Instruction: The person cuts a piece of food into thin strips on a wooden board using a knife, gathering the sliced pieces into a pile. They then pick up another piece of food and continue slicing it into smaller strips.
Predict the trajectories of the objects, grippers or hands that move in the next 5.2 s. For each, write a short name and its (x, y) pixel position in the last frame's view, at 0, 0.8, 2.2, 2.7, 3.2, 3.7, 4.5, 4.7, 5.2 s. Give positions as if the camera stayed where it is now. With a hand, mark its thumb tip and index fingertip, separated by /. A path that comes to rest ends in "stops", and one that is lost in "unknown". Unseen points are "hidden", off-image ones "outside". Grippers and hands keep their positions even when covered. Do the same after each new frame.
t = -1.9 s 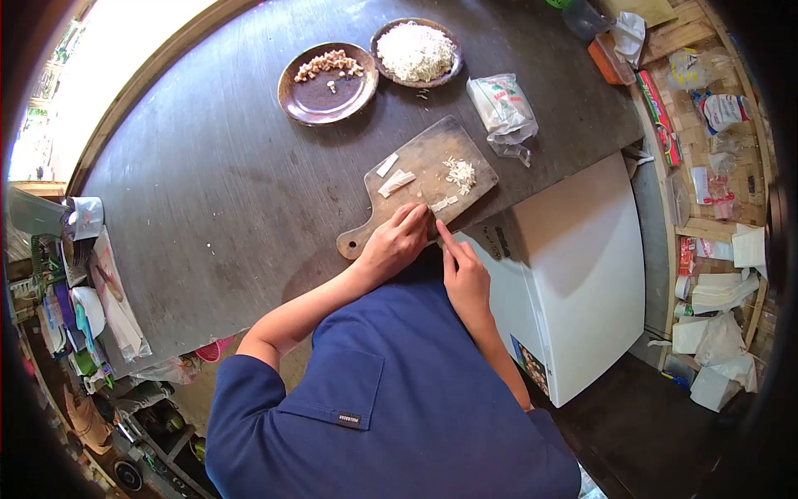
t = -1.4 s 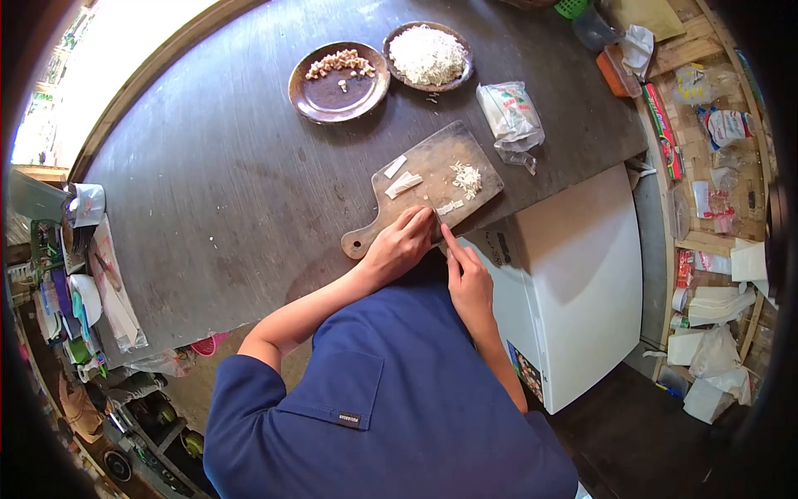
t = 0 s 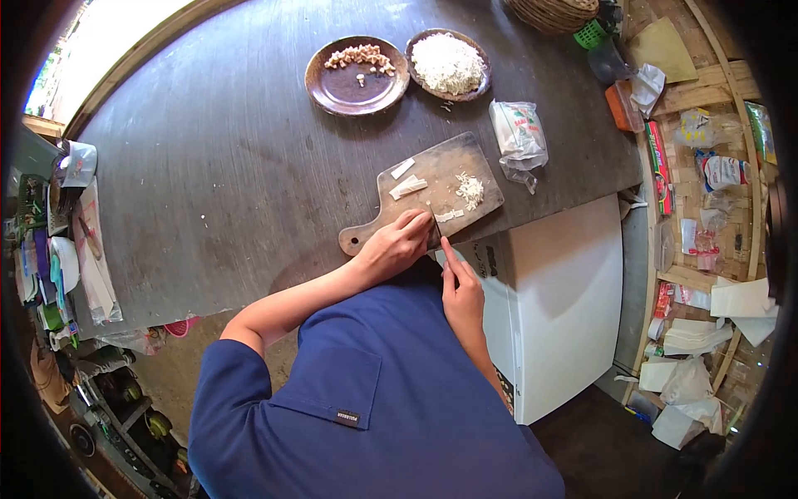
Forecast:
small kitchen knife: (440, 232) (470, 211) (464, 222) (471, 231) (463, 236) (459, 223) (456, 223) (458, 232) (456, 226)
pale flat food strip: (410, 188) (410, 188) (422, 199) (444, 210) (452, 213) stops
left hand: (421, 239)/(431, 222) (412, 192)/(412, 179) (419, 205)/(424, 194) (440, 230)/(449, 213) (436, 231)/(450, 212) (438, 236)/(449, 212) (433, 239)/(450, 212) stops
right hand: (444, 265)/(444, 237) (475, 245)/(472, 219) (476, 249)/(469, 225) (472, 265)/(476, 238) (465, 271)/(467, 243) (459, 260)/(463, 232) stops

